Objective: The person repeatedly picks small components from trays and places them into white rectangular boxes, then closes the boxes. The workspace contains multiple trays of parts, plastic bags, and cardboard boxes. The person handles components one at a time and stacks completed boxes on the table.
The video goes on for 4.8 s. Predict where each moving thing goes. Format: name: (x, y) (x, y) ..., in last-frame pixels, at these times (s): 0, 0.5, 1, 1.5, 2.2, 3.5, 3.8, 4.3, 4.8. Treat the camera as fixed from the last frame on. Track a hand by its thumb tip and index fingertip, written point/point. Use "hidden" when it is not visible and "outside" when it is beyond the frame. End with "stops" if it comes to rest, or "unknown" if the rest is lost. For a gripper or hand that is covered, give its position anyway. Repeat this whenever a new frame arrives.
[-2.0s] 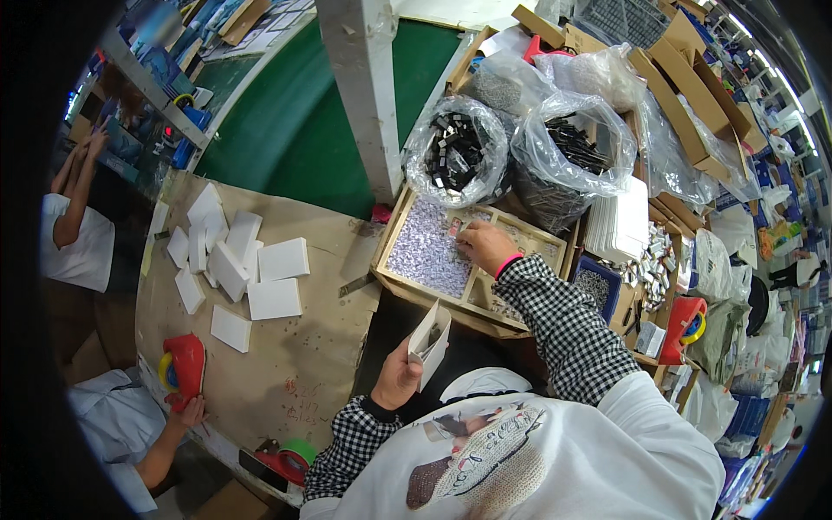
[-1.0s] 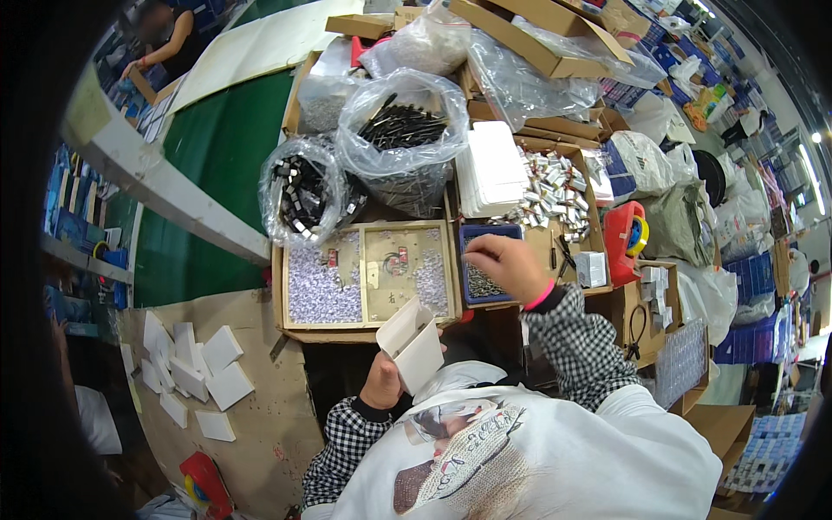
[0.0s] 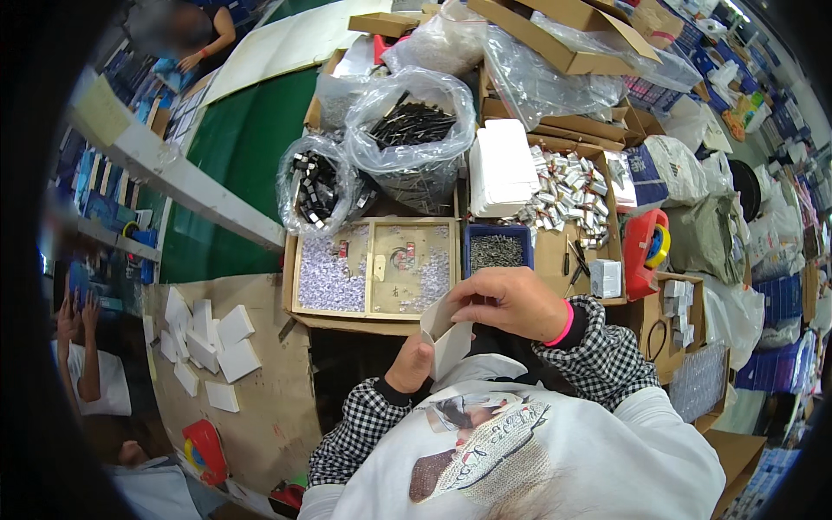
white cardboard box: (447, 338) (437, 341) (430, 345) (426, 351) (419, 355) (418, 363) (417, 361) (413, 374) (413, 371)
left hand: (420, 350)/(460, 311) (412, 342)/(407, 321) (408, 343)/(407, 327) (402, 330)/(403, 316) (408, 334)/(392, 311) (439, 374)/(383, 314) (439, 371)/(378, 317) (405, 369)/(401, 339) (397, 369)/(392, 345)
right hand: (465, 315)/(459, 302) (453, 321)/(457, 295) (448, 325)/(445, 316) (438, 317)/(432, 314) (412, 338)/(401, 330) (424, 352)/(405, 334) (419, 341)/(412, 331) (414, 347)/(398, 337) (433, 341)/(420, 332)

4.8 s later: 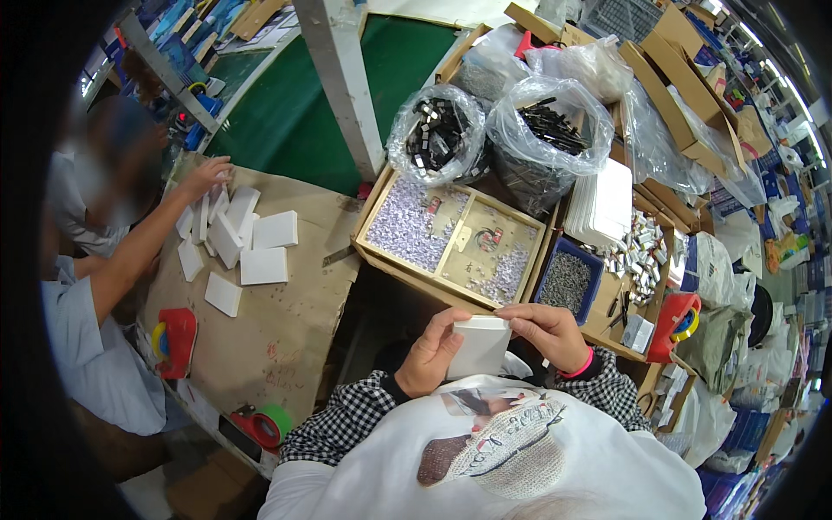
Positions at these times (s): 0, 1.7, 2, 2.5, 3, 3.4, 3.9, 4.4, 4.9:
white cardboard box: (478, 347) (556, 355) (565, 355) (575, 354) (582, 350) (562, 343) (519, 336) (486, 332) (390, 313)
piece of clear tape: hidden hidden hidden (661, 357) (644, 362) (600, 344) (511, 324) hidden hidden
left hand: (462, 340)/(467, 315) (510, 331)/(516, 318) (518, 332)/(524, 319) (525, 342)/(536, 315) (530, 337)/(539, 308) (525, 337)/(528, 315) (492, 344)/(496, 314) (475, 347)/(481, 319) (386, 288)/(380, 281)
right hand: (512, 326)/(502, 313) (671, 354)/(664, 356) (667, 352)/(662, 354) (666, 365)/(659, 364) (654, 366)/(650, 363) (589, 346)/(582, 340) (518, 327)/(518, 309) (492, 325)/(495, 308) (454, 335)/(456, 310)

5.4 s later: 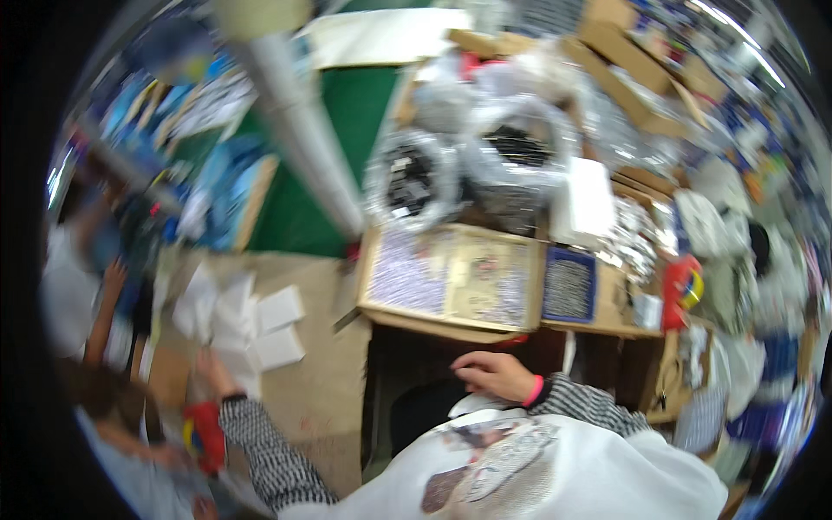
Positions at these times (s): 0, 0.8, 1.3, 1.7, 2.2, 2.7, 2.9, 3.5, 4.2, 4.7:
white cardboard box: hidden (577, 197) (575, 245) (541, 324) (529, 351) (514, 317) (520, 316) (513, 300) (512, 348) (508, 357)
left hand: (209, 346)/(208, 344) (443, 338)/(446, 333) (524, 324)/(519, 275) (553, 371)/(562, 302) (533, 395)/(538, 325) (523, 349)/(486, 292) (516, 348)/(487, 297) (528, 329)/(478, 297) (497, 360)/(474, 319) (492, 359)/(484, 333)
right hand: (462, 373)/(456, 370) (601, 200)/(603, 209) (600, 259)/(595, 266) (558, 320)/(553, 320) (558, 327)/(549, 315) (548, 312)/(536, 298) (538, 315)/(530, 298) (528, 329)/(515, 311) (538, 339)/(530, 303) (532, 346)/(522, 323)

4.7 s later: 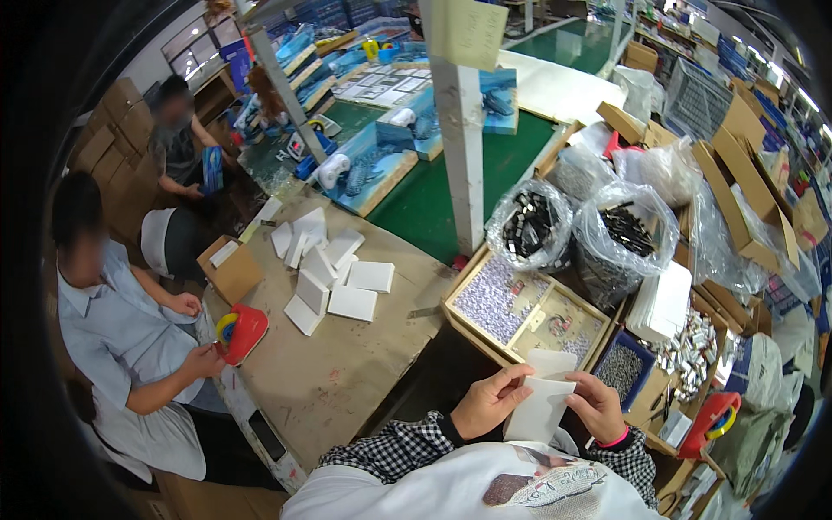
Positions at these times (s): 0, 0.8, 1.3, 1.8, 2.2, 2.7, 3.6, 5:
white cardboard box: (541, 400) (549, 417) (564, 431) (558, 382) (554, 388) (543, 408) (551, 429) (585, 443)
left hand: (528, 395)/(533, 371) (539, 394)/(550, 382) (566, 406)/(573, 395) (562, 406)/(547, 341) (563, 414)/(544, 349) (538, 400)/(541, 358) (546, 420)/(553, 395) (597, 421)/(603, 410)
right hand: (565, 401)/(567, 378) (577, 403)/(575, 392) (582, 411)/(576, 395) (571, 373)/(570, 357) (570, 377)/(567, 362) (561, 393)/(554, 368) (571, 418)/(575, 405) (695, 458)/(692, 456)

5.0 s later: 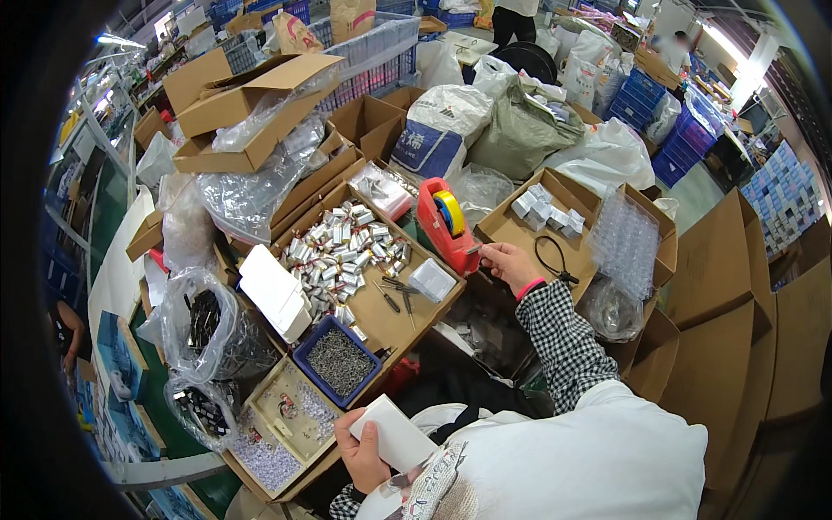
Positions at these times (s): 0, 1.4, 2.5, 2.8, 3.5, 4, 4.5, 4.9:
white cardboard box: (394, 435) (355, 451) (356, 462) (342, 456) (378, 428) (365, 426) (361, 439) (355, 432)
small folded paper leaflet: hidden hidden (418, 291) (418, 291) (421, 291) (422, 277) (374, 259) (383, 262)
piece of clear tape: (474, 251) (352, 432) hidden hidden hidden hidden hidden hidden
left hand: (368, 424)/(359, 413) (352, 452)/(330, 439) (349, 464)/(331, 456) (309, 454)/(298, 444) (413, 453)/(371, 406) (383, 439)/(362, 402) (378, 446)/(356, 416) (375, 438)/(352, 417)
right hand: (486, 247)/(482, 249) (352, 431)/(345, 403) (353, 465)/(355, 450) (355, 463)/(344, 441) (417, 282)/(410, 277) (436, 270)/(427, 259) (380, 256)/(374, 245) (389, 256)/(379, 243)

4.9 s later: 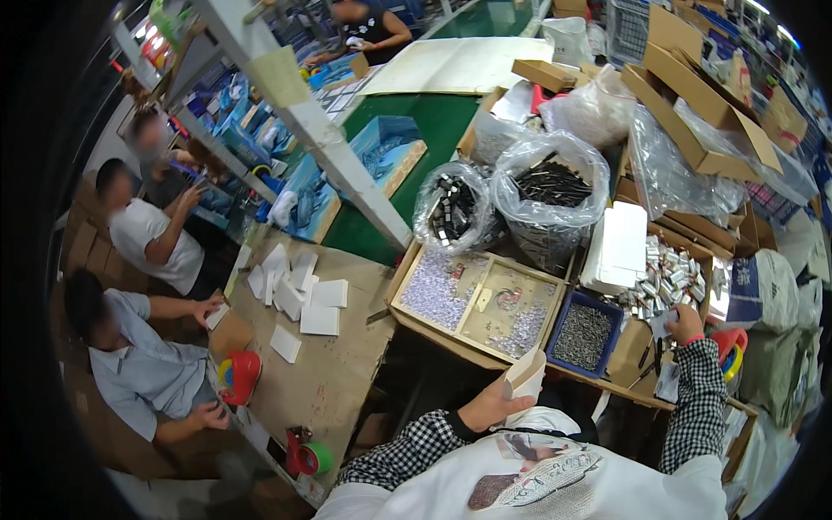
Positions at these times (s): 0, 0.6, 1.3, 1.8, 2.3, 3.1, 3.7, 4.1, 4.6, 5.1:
white cardboard box: (526, 378) (521, 377) (484, 367) (510, 379) (530, 381) (520, 396) (463, 379) (438, 380) (420, 384) (414, 379)
small folded paper leaflet: (663, 324) (572, 343) hidden hidden hidden hidden hidden hidden hidden hidden
left hand: (533, 401)/(536, 368) (495, 380)/(543, 368) (417, 360)/(517, 353) (462, 373)/(536, 361) (499, 388)/(550, 363) (492, 400)/(562, 386) (415, 384)/(501, 362) (400, 392)/(477, 368) (384, 393)/(451, 368) (378, 389)/(442, 365)
right hand: (666, 325)/(673, 309) (591, 358)/(590, 340) (661, 347)/(664, 338) (639, 358)/(639, 352) (598, 372)/(601, 361) (549, 399)/(533, 390) (484, 357)/(468, 336) (498, 298)/(498, 294) (474, 287)/(478, 286) (491, 298)/(493, 294)

